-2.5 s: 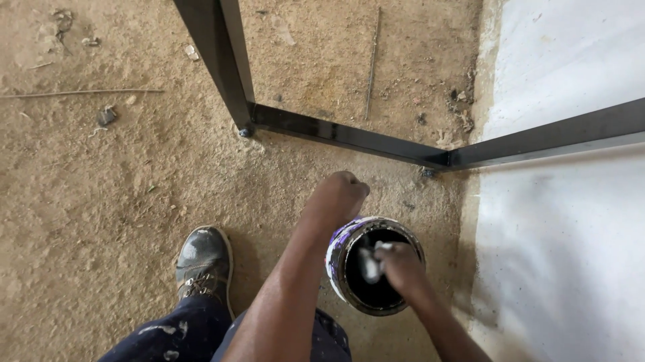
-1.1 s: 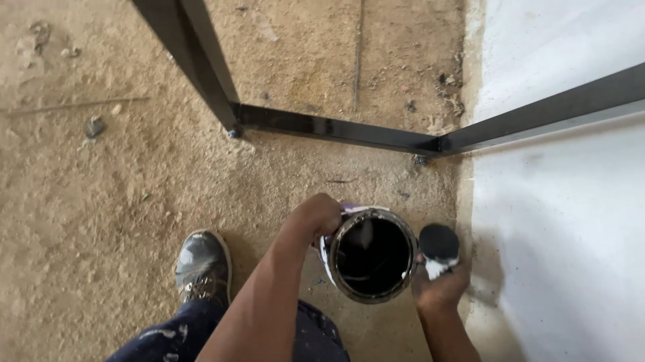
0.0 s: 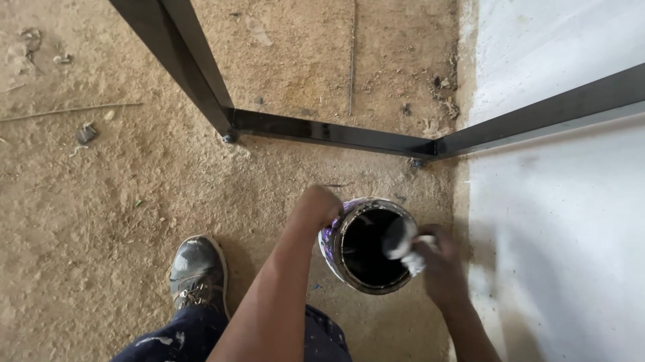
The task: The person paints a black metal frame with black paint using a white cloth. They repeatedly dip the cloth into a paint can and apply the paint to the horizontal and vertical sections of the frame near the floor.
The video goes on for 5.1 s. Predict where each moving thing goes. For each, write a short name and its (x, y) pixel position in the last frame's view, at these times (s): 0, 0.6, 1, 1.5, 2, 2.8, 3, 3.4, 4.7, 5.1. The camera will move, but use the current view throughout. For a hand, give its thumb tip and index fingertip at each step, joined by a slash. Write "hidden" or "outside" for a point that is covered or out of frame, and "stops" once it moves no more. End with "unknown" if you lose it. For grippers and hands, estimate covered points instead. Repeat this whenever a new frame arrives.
paint-stained white cloth wad: (405, 246) (366, 237) (365, 245) (364, 253) (359, 252) (437, 191) (427, 176) (535, 149) (431, 183) (424, 173)
left hand: (330, 213)/(330, 222) (340, 205)/(349, 207) (338, 208)/(342, 212) (336, 207)/(335, 209) (338, 202)/(335, 201) (381, 195)/(373, 196) (388, 200)/(378, 202) (393, 198)/(387, 199) (446, 202)/(441, 200) (409, 186)/(410, 188)
right hand: (417, 244)/(410, 238) (374, 244)/(376, 244) (368, 233)/(369, 246) (366, 239)/(363, 248) (358, 242)/(361, 261) (443, 197)/(437, 193) (433, 179)/(430, 179) (544, 156)/(541, 149) (435, 192)/(436, 181) (432, 174)/(426, 169)

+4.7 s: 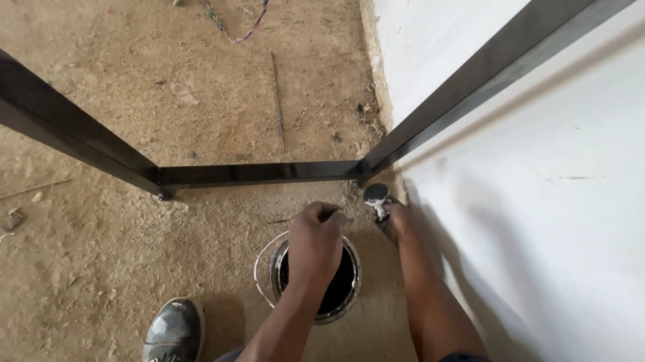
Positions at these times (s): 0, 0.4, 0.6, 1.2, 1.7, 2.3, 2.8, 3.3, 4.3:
paint-stained white cloth wad: (378, 199) (368, 191) (370, 189) (483, 128) (389, 171) outside (341, 178) outside (467, 102)
left hand: (345, 216)/(347, 214) (315, 208)/(321, 209) (319, 205)/(325, 204) (328, 203)/(334, 206) (334, 199)/(343, 203) (299, 189)/(310, 188) (304, 203)/(310, 204) (305, 179)/(316, 189) (341, 173)/(362, 173)
right hand: (382, 207)/(383, 197) (376, 191)/(369, 188) (375, 193)/(369, 187) (492, 130)/(490, 132) (401, 164)/(400, 170) outside (349, 173)/(355, 166) outside/(573, 11) (475, 111)/(473, 112)

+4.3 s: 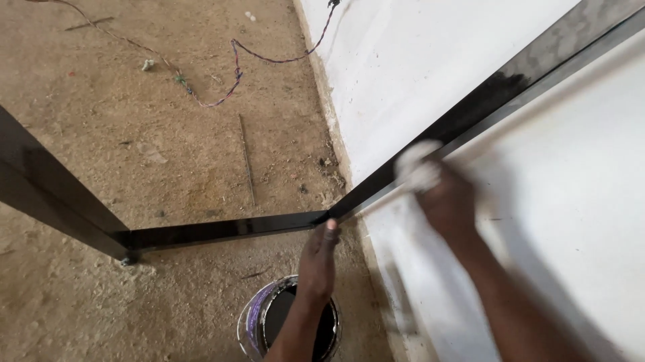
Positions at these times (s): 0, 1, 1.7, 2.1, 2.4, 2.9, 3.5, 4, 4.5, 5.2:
open can of black paint with purple and white label: (293, 320) (293, 320) (293, 320) (293, 320) (293, 320) (293, 320) (293, 320) (300, 319) (296, 320) (177, 332)
paint-stained white cloth wad: (418, 166) (358, 281) (374, 302) (375, 292) (372, 285) (360, 285) (331, 294) (310, 294) (284, 322) (181, 350)
left hand: (329, 224)/(340, 221) (301, 225)/(327, 234) (381, 283)/(393, 276) (382, 263)/(387, 268) (335, 260)/(323, 254) (285, 278)/(285, 271) (268, 285)/(269, 297) (256, 322)/(257, 319) (255, 306)/(262, 306) (107, 350)/(111, 355)
right hand: (425, 172)/(422, 172) (360, 281)/(366, 281) (374, 281)/(377, 277) (382, 286)/(388, 285) (379, 285)/(382, 284) (364, 285)/(368, 281) (340, 291)/(337, 281) (325, 296)/(320, 290) (300, 311)/(291, 307) (175, 339)/(188, 331)

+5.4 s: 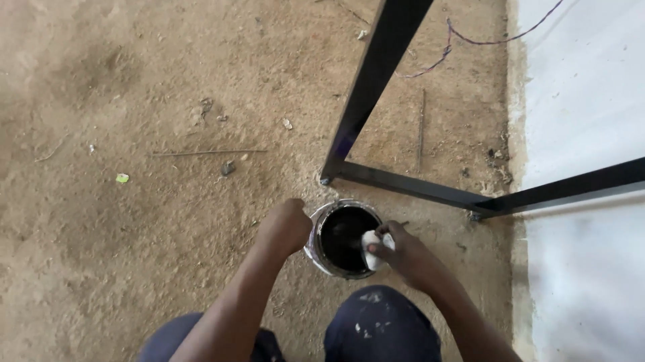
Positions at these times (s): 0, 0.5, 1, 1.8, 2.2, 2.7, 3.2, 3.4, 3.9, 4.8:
paint-stained white cloth wad: (376, 248) (342, 237) (341, 237) (335, 245) (345, 243) (343, 249) (369, 174) (363, 174) (396, 178) (472, 197)
left hand: (301, 224)/(307, 222) (315, 211)/(322, 206) (322, 212)/(323, 202) (313, 208)/(319, 204) (309, 201)/(314, 204) (295, 174)/(300, 177) (296, 156)/(298, 167) (305, 168)/(308, 176) (325, 175)/(323, 178) (341, 184)/(347, 187)
right hand: (366, 243)/(375, 238) (343, 235)/(342, 227) (341, 232)/(347, 237) (327, 238)/(334, 242) (337, 228)/(344, 239) (336, 231)/(336, 240) (360, 172)/(369, 170) (356, 176)/(359, 167) (390, 178)/(400, 174) (465, 193)/(476, 192)

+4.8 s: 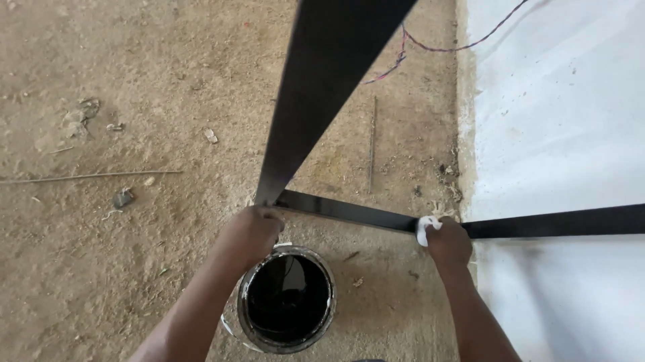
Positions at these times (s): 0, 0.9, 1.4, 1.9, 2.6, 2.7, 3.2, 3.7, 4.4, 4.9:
paint-stained white cloth wad: (427, 229) (354, 183) (333, 186) (282, 221) (306, 228) (306, 225) (318, 220) (356, 234) (285, 283) (283, 297)
left hand: (273, 236)/(282, 236) (262, 242)/(265, 236) (247, 242)/(253, 241) (235, 226)/(233, 229) (236, 229)/(237, 228) (236, 231)/(239, 231) (236, 239)/(243, 237) (242, 231)/(242, 235) (238, 233)/(244, 236) (232, 233)/(237, 235)
right hand: (420, 225)/(431, 223) (361, 176)/(352, 172) (332, 188)/(328, 184) (283, 229)/(277, 220) (310, 223)/(310, 218) (301, 223)/(309, 216) (314, 226)/(320, 219) (348, 228)/(365, 221) (286, 285)/(293, 282) (275, 284)/(278, 290)

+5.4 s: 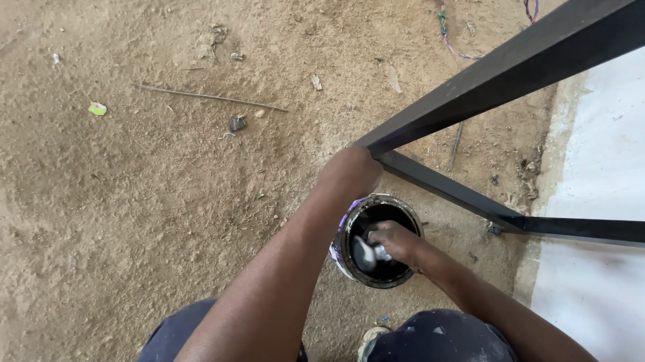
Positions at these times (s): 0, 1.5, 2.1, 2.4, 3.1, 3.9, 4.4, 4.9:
paint-stained white cloth wad: (370, 251) (467, 187) (497, 205) (417, 142) (498, 204) (522, 216) (480, 225) (495, 242)
left hand: (374, 172)/(367, 176) (375, 167)/(363, 175) (379, 170)/(369, 176) (405, 188)/(396, 189) (388, 186)/(384, 190) (460, 192)/(457, 188) (458, 189)/(454, 190) (445, 179)/(443, 177)
right hand: (363, 237)/(371, 232) (464, 183)/(471, 181) (498, 198)/(503, 195) (425, 139)/(426, 130) (506, 190)/(511, 189) (526, 224)/(524, 221) (478, 224)/(479, 222) (497, 247)/(490, 249)

